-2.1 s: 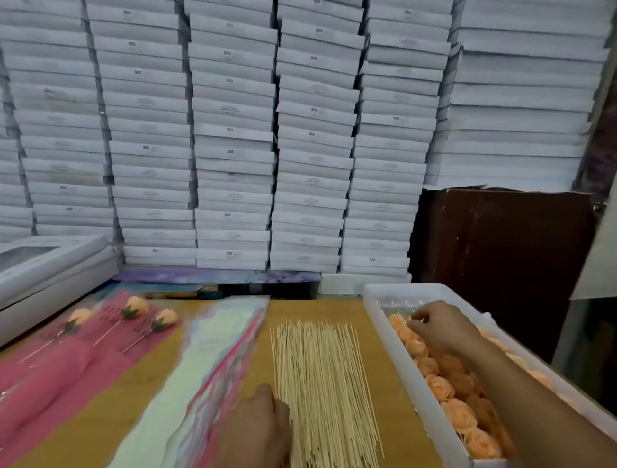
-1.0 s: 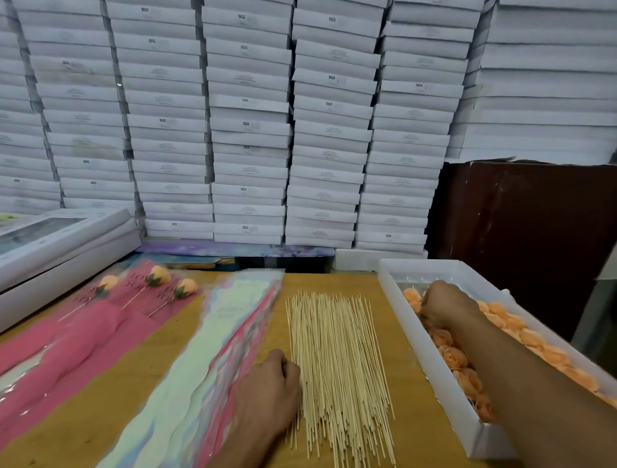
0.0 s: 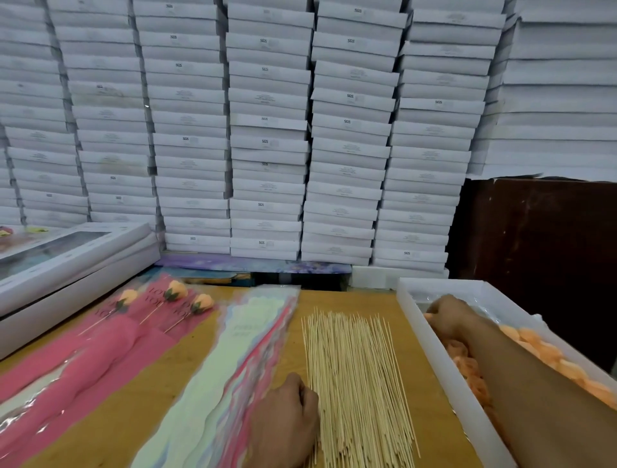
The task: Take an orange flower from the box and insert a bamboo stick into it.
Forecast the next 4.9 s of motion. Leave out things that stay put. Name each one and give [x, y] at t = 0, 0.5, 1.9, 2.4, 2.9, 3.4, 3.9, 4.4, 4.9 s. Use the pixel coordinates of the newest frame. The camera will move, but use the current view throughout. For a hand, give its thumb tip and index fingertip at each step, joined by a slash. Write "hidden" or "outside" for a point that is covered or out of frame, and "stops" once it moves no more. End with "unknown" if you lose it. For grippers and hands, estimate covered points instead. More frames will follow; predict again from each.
orange flower head: [428, 317] [442, 313] [339, 375] [302, 348] [298, 345] [285, 331] [280, 324] [278, 322] [287, 327]
bamboo stick: hidden hidden hidden hidden hidden [353, 376] [333, 408] [330, 418] [337, 418]
left hand: [308, 381]/[297, 399] [309, 382]/[299, 399] [350, 388]/[346, 369] [305, 360]/[305, 351] [301, 355]/[302, 348] [286, 335]/[297, 341] [272, 328]/[292, 326] [276, 327]/[293, 325] [286, 333]/[299, 333]
right hand: [425, 321]/[428, 322] [456, 312]/[446, 314] [340, 364]/[342, 367] [330, 348]/[332, 348] [336, 353]/[338, 351] [353, 376]/[350, 378] [349, 428]/[333, 434] [323, 413]/[323, 429] [336, 413]/[308, 357]

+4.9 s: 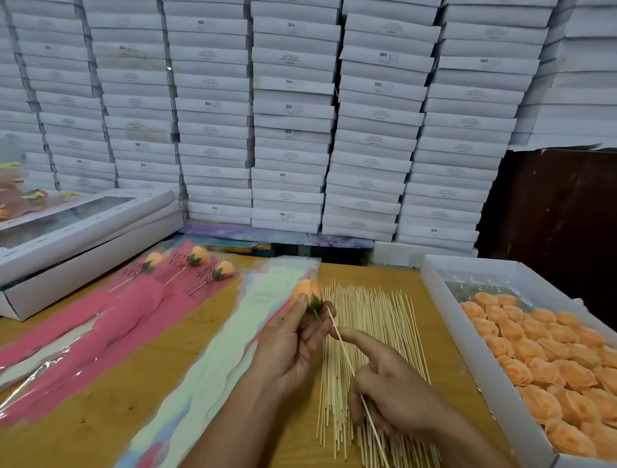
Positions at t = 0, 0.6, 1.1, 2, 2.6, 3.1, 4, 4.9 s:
orange flower head: [308, 293] [309, 295] [310, 294] [311, 290] [314, 291] [317, 290] [317, 285] [319, 285]
bamboo stick: [358, 384] [352, 391] [354, 394] [359, 399] [361, 400] [363, 400] [367, 405] [365, 408]
left hand: [308, 300]/[320, 301] [307, 298]/[322, 301] [307, 297]/[322, 299] [306, 295]/[323, 296] [310, 295]/[325, 296] [312, 295]/[330, 296] [310, 288]/[330, 292] [319, 291]/[334, 293]
right hand: [357, 379]/[329, 324] [340, 361]/[316, 359] [339, 358]/[314, 345] [340, 358]/[315, 338] [342, 359]/[316, 340] [344, 357]/[319, 340] [344, 357]/[317, 340] [342, 357]/[315, 348]

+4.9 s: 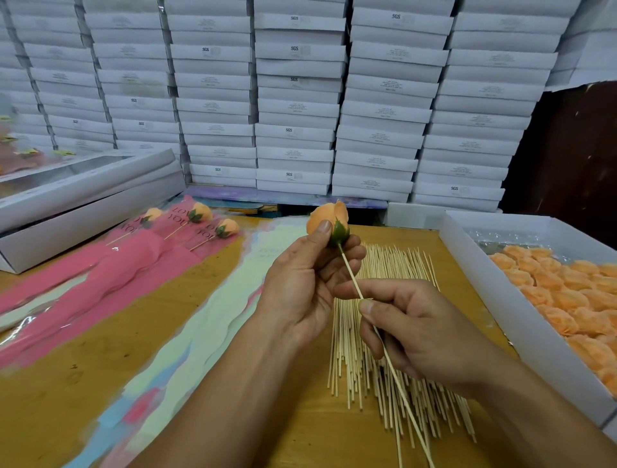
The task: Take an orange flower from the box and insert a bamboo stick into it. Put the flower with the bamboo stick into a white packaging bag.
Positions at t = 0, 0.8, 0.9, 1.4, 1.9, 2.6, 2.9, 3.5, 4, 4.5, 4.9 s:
orange flower head: [330, 222] [327, 233] [326, 233] [322, 242] [355, 242] [360, 238] [358, 239] [358, 239] [362, 240] [362, 238] [369, 232]
bamboo stick: [385, 351] [377, 357] [376, 357] [388, 358] [399, 353] [393, 343] [392, 344] [393, 344] [396, 346] [398, 347] [402, 340]
white wavy packaging bag: [229, 314] [229, 314] [229, 314] [229, 314] [229, 314] [229, 314] [255, 302] [250, 304] [258, 307] [258, 313] [267, 318]
left hand: [329, 226]/[346, 234] [330, 240]/[343, 243] [328, 239]/[342, 244] [317, 240]/[337, 254] [348, 301]/[344, 298] [288, 248]/[266, 252] [284, 252]/[270, 254] [272, 254]/[267, 257] [279, 263]/[272, 254] [283, 259]/[282, 251] [317, 265]/[299, 243]
right hand: [357, 297]/[326, 287] [351, 304]/[324, 292] [350, 304]/[324, 296] [354, 305]/[351, 320] [376, 295]/[364, 308] [375, 294]/[364, 295] [372, 296]/[363, 298] [374, 295]/[365, 298] [377, 294]/[367, 297] [377, 294]/[368, 296] [384, 287]/[374, 289]

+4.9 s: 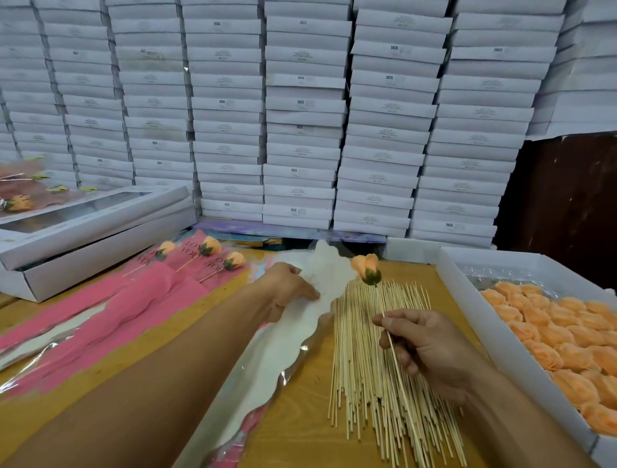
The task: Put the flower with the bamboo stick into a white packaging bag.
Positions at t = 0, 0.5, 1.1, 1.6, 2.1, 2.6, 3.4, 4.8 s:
orange flower head: [366, 268] [385, 254] [390, 258] [393, 254] [434, 241] [579, 250] [607, 234] [595, 219]
bamboo stick: [398, 371] [415, 361] [422, 369] [423, 371] [415, 334] [453, 264] [480, 267] [464, 270]
white wavy packaging bag: [275, 347] [317, 356] [308, 368] [315, 369] [300, 383] [296, 381] [298, 384] [298, 387]
left hand: [319, 298]/[302, 277] [329, 299]/[333, 298] [338, 335]/[347, 319] [338, 310]/[343, 315] [340, 346]/[341, 344] [331, 343]/[338, 343] [334, 348]/[335, 342] [332, 341]/[341, 335]
right hand: [381, 321]/[371, 322] [397, 302]/[384, 302] [402, 302]/[389, 302] [402, 298]/[390, 298] [424, 265]/[418, 267] [504, 250]/[498, 250] [537, 247]/[531, 245] [520, 240]/[518, 241]

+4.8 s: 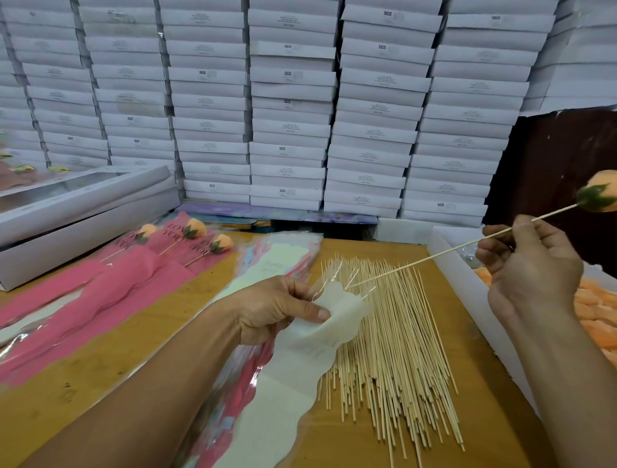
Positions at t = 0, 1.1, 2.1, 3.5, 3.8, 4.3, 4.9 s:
orange flower head: [600, 191] [542, 188] [600, 195] [351, 164] [340, 182] [317, 192] [311, 220]
bamboo stick: [461, 247] [428, 269] [469, 244] [344, 260] [335, 283] [323, 292] [317, 317]
white wavy packaging bag: [292, 374] [291, 374] [292, 373] [323, 356] [326, 355] [327, 343] [315, 347]
left hand: [326, 323]/[335, 316] [326, 320]/[339, 310] [328, 325]/[331, 313] [343, 298]/[345, 296] [335, 290]/[343, 290] [324, 279]/[332, 283] [316, 281]/[322, 281]
right hand: [520, 215]/[518, 216] [479, 220]/[473, 222] [524, 217]/[523, 217] [345, 205]/[344, 208] [333, 217]/[334, 221] [321, 223]/[321, 229] [315, 252]/[308, 255]

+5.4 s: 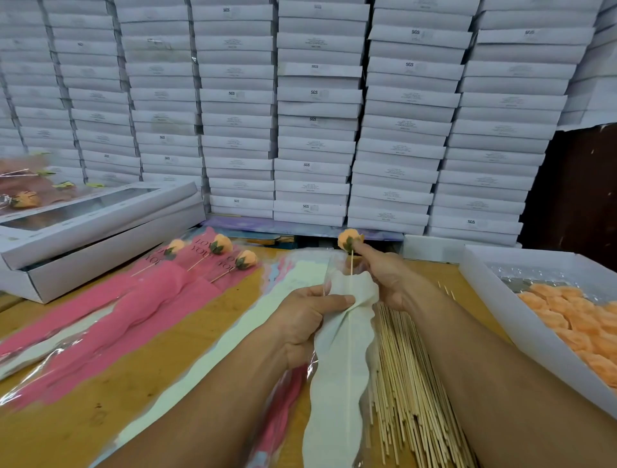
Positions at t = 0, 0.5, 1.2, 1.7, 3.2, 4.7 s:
orange flower head: [350, 240] [360, 240] [358, 257] [355, 266] [353, 298] [355, 268]
bamboo stick: [350, 344] [353, 342] [353, 360] [345, 373] hidden hidden
white wavy packaging bag: [341, 367] [344, 371] [344, 373] [336, 373] [333, 378] [331, 372]
left hand: [354, 306]/[360, 299] [359, 307]/[363, 302] [348, 290]/[348, 296] [338, 284]/[348, 298] [346, 293]/[352, 305] [345, 288]/[356, 304]
right hand: [347, 240]/[347, 267] [363, 241]/[357, 244] [364, 256]/[356, 257] [356, 249]/[353, 270] [361, 261]/[345, 273] [347, 330]/[347, 341]

